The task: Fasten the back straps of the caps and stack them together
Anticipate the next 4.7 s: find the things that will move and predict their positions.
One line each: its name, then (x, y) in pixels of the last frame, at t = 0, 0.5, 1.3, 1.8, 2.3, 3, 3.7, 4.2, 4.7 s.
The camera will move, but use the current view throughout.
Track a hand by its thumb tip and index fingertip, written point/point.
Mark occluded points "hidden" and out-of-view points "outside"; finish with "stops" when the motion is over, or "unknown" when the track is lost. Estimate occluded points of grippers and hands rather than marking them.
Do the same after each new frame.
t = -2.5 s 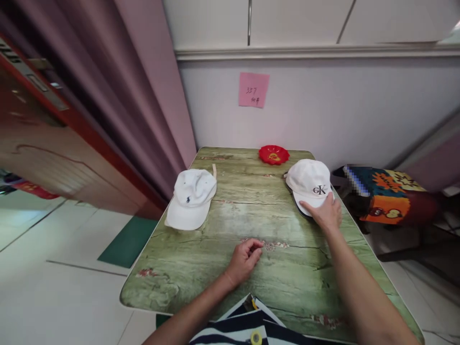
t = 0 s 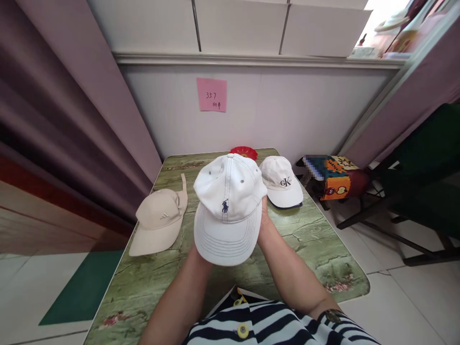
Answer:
white cap with blue polo logo: (229, 204) (228, 209) (233, 219) (245, 213) (240, 220) (236, 231) (238, 231) (227, 232) (231, 226)
right hand: (262, 182)/(235, 179) (255, 185)/(231, 180) (261, 183)/(256, 182) (272, 186)/(268, 184) (268, 200)/(263, 196) (254, 203)/(252, 205) (256, 200)/(253, 203) (233, 213)/(234, 217) (237, 214)/(237, 216)

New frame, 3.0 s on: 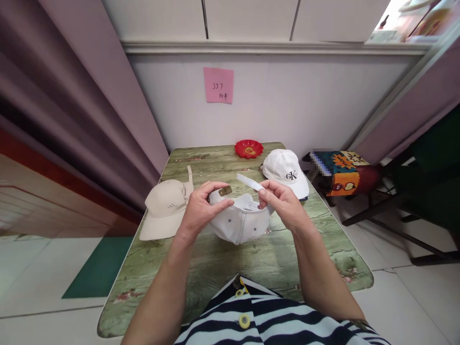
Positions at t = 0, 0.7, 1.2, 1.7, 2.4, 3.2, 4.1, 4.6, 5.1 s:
white cap with blue polo logo: (240, 218) (242, 219) (232, 221) (235, 215) stops
left hand: (233, 201)/(229, 188) (236, 202)/(229, 193) (225, 203)/(222, 199) (230, 207)/(225, 203) (224, 204)/(220, 201) (227, 207)/(226, 204) (230, 209)/(229, 206) stops
right hand: (259, 192)/(257, 194) (261, 188)/(258, 193) (238, 202)/(238, 206) (242, 203)/(241, 205) (235, 203)/(233, 204) (235, 207)/(234, 209) stops

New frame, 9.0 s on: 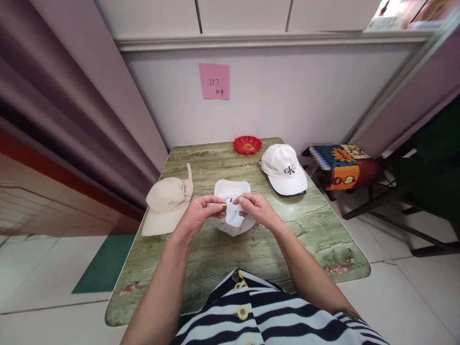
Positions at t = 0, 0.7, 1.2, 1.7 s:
right hand: (237, 200)/(233, 207) (238, 207)/(238, 209) (239, 208)/(240, 210) (240, 208)/(242, 212)

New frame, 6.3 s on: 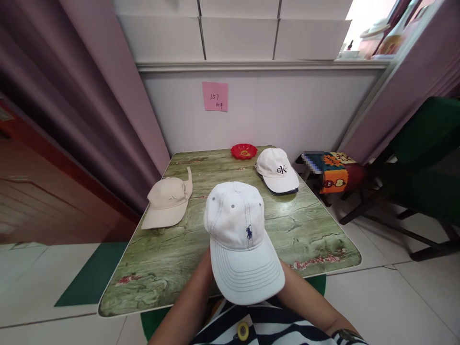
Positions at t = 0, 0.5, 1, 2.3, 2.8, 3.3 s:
white cap with blue polo logo: hidden hidden (233, 198) (275, 162) (279, 164) (281, 165)

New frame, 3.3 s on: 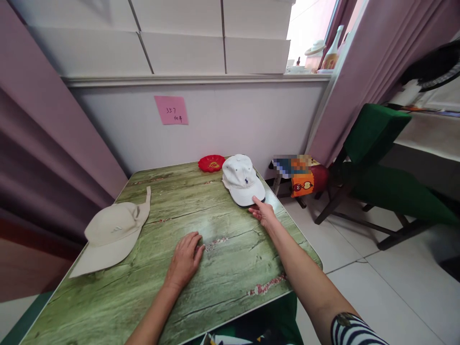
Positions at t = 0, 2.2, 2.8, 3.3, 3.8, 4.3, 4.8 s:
white cap with blue polo logo: (242, 179) (246, 188) stops
beige cap: (114, 235) (190, 229) (192, 228) (192, 232) (195, 238) (199, 219) (188, 229)
left hand: (203, 246)/(203, 238) (164, 230)/(157, 227) unknown
right hand: (253, 197)/(255, 202) (206, 219)/(210, 214) (205, 222)/(207, 211) (208, 219)/(203, 221) (218, 211)/(210, 212) (213, 217)/(213, 210) (211, 227)/(204, 212)

